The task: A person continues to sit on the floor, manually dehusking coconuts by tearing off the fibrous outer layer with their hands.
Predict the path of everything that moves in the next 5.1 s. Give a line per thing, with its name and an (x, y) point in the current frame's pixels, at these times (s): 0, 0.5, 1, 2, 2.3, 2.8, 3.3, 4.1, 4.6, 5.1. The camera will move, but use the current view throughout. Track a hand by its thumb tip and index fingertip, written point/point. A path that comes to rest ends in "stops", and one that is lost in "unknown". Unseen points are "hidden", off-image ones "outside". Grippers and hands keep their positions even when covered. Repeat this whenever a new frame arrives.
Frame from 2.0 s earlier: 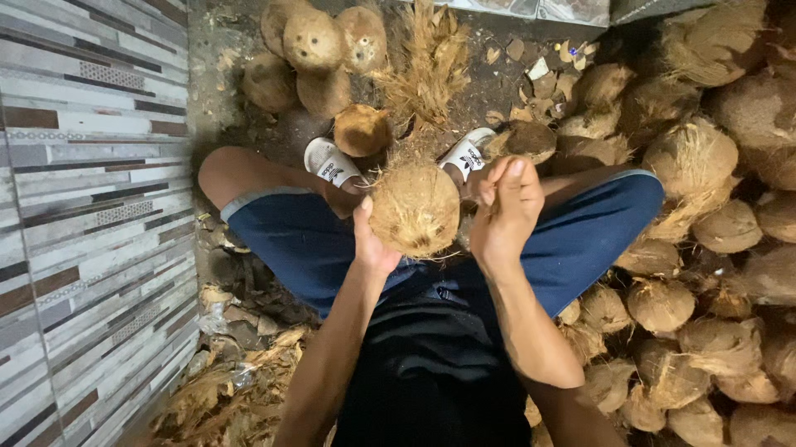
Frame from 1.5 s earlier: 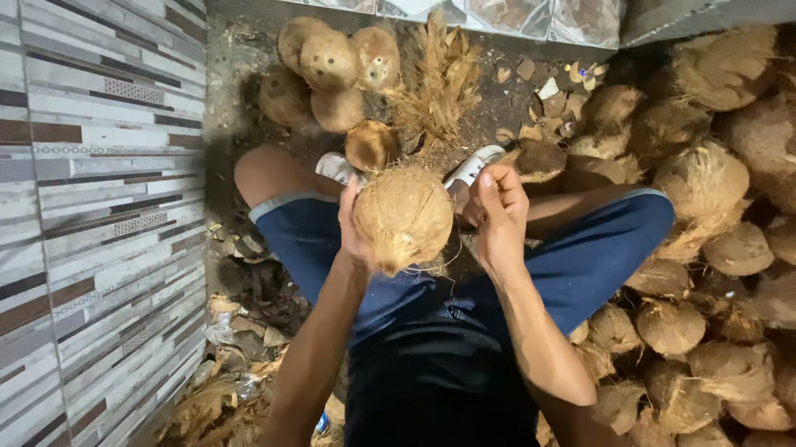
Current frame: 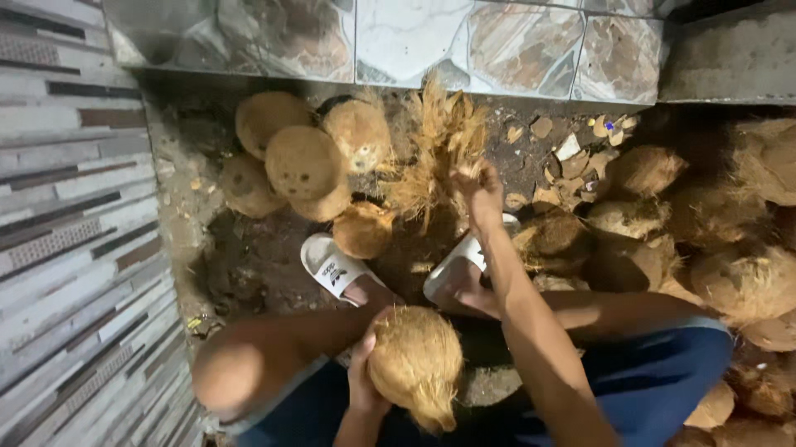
brown fibrous coconut: (415, 360) (413, 349) (410, 338) (450, 388) outside outside outside outside outside outside
pile of loose husk fibers: (435, 149) (429, 142) (438, 141) (447, 214) stops
right hand: (457, 186)/(470, 159) (437, 120)/(478, 107) (410, 170)/(438, 138) (494, 365)/(471, 348) (487, 418)/(475, 394) outside outside outside outside outside

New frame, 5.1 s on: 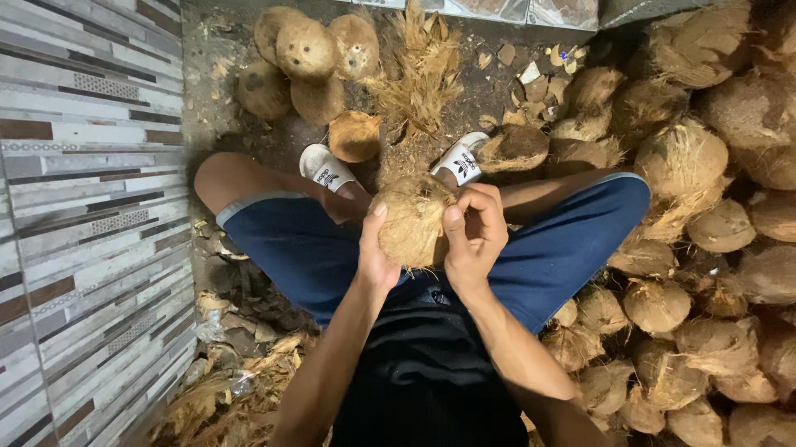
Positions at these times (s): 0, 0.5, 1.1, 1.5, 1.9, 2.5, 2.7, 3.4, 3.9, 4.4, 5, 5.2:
left hand: (389, 204)/(402, 194) (384, 204)/(391, 186) (359, 189)/(412, 182) (390, 195)/(403, 180) (389, 211)/(397, 187) (386, 211)/(398, 186) (393, 216)/(405, 193) (394, 211)/(409, 189) (405, 214)/(426, 197) (405, 209)/(422, 202) (391, 195)/(413, 189) (401, 199)/(422, 193)
right hand: (452, 208)/(457, 214) (452, 198)/(454, 198) (447, 226)/(439, 237) (441, 228)/(429, 220) (462, 208)/(444, 223) (440, 253)/(423, 223) (436, 236)/(427, 238) (457, 237)/(439, 223) (437, 245)/(430, 249) (439, 214)/(432, 227) (441, 260)/(441, 231) (467, 235)/(447, 241)

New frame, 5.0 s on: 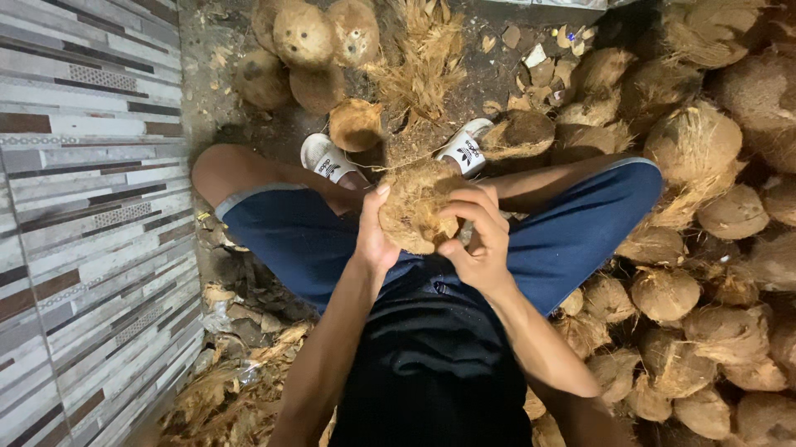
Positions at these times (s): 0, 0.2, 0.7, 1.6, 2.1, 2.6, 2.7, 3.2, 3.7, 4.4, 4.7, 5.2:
left hand: (390, 184)/(413, 178) (400, 188)/(422, 182) (405, 195)/(420, 181) (387, 186)/(413, 183) (389, 188)/(414, 187) (385, 183)/(406, 175) (384, 178)/(407, 172) (380, 178)/(409, 171) (400, 182)/(422, 182) (388, 183)/(408, 172) (392, 183)/(416, 179) (397, 181)/(422, 182)
right hand: (440, 250)/(440, 220) (466, 225)/(447, 231) (467, 213)/(452, 236) (422, 250)/(435, 232) (426, 236)/(435, 234) (441, 206)/(439, 213) (447, 199)/(440, 209) (441, 200)/(428, 205) (465, 192)/(445, 207) (430, 210)/(420, 214) (438, 201)/(425, 212) (440, 194)/(428, 210)

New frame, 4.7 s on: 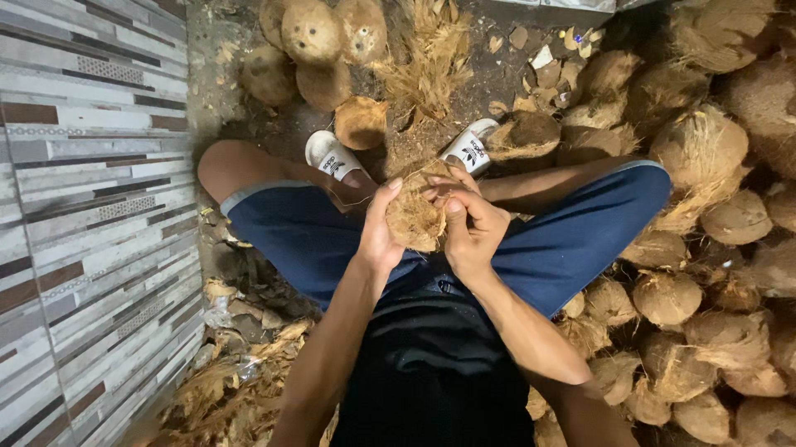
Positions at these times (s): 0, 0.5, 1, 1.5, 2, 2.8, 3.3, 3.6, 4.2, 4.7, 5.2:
brown fibrous coconut: (420, 206) (423, 208) (424, 214) (425, 210) (425, 210) (426, 215) (427, 217) (417, 214) (375, 167) (383, 164) (381, 177)
tuft of husk fibers: hidden hidden hidden hidden hidden hidden (468, 182) (500, 156) (444, 140) (439, 120) (454, 60)
left hand: (400, 181)/(423, 178) (406, 179)/(430, 181) (407, 182)/(429, 186) (403, 181)/(427, 184) (401, 181)/(426, 185) (408, 184)/(431, 186) (408, 193)/(425, 193) (399, 190)/(418, 186) (340, 142)/(367, 139) (347, 146)/(371, 147) (347, 159)/(371, 163)
right hand: (449, 200)/(435, 211) (451, 193)/(437, 208) (433, 215)/(432, 215) (443, 189)/(435, 202) (439, 196)/(434, 201) (446, 205)/(439, 211) (467, 183)/(449, 206) (493, 161)/(482, 146) (443, 142)/(437, 140) (433, 120)/(437, 121) (458, 71)/(454, 62)

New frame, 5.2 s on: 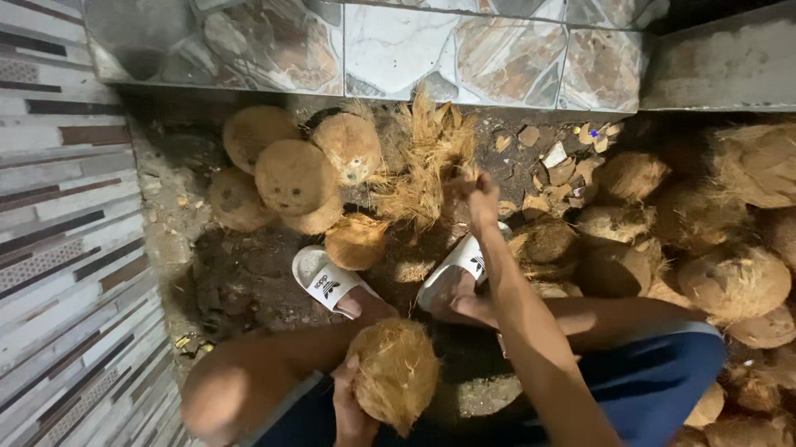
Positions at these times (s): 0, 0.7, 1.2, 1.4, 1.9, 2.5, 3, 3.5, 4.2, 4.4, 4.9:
brown fibrous coconut: (394, 370) (391, 351) (393, 365) (393, 369) (425, 391) outside outside outside outside outside outside
left hand: (353, 362)/(378, 337) (353, 347)/(369, 322) unknown
right hand: (467, 193)/(461, 183) (404, 174)/(453, 140) (389, 217)/(417, 170) (399, 218)/(421, 180) (473, 350)/(436, 333) outside/(518, 430) outside outside outside outside outside

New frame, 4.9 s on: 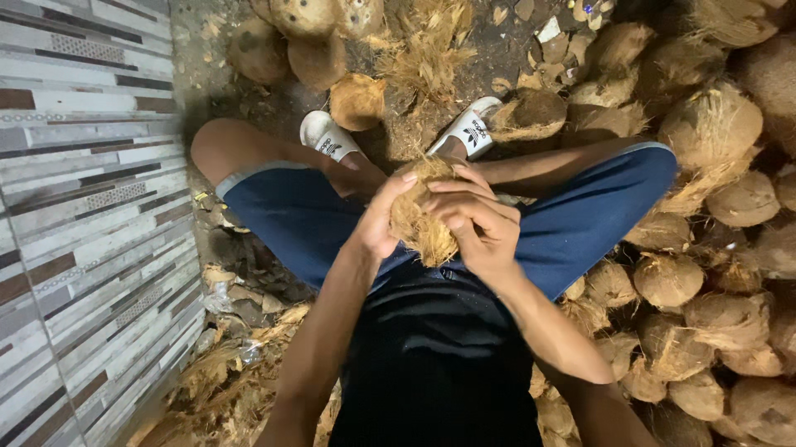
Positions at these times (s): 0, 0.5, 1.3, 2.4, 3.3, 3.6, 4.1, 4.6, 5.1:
brown fibrous coconut: (427, 210) (427, 203) (426, 203) (385, 159) (385, 149) (385, 144) (385, 148) (382, 150) (380, 163)
tuft of husk fibers: hidden hidden hidden (435, 102) (446, 60) (448, 24) hidden hidden hidden
left hand: (416, 182)/(432, 177) (416, 176)/(435, 177) (413, 167)/(430, 167) (363, 134)/(375, 139) (364, 131)/(374, 134) (362, 123)/(375, 131) (361, 129)/(371, 136) (358, 132)/(369, 139) (355, 142)/(365, 149)
right hand: (446, 228)/(433, 222) (442, 211)/(433, 214) (464, 200)/(448, 200) (432, 120)/(436, 109) (443, 65)/(439, 56) (445, 31)/(454, 10) (395, 33)/(436, 2) (451, 31)/outside (404, 26)/outside

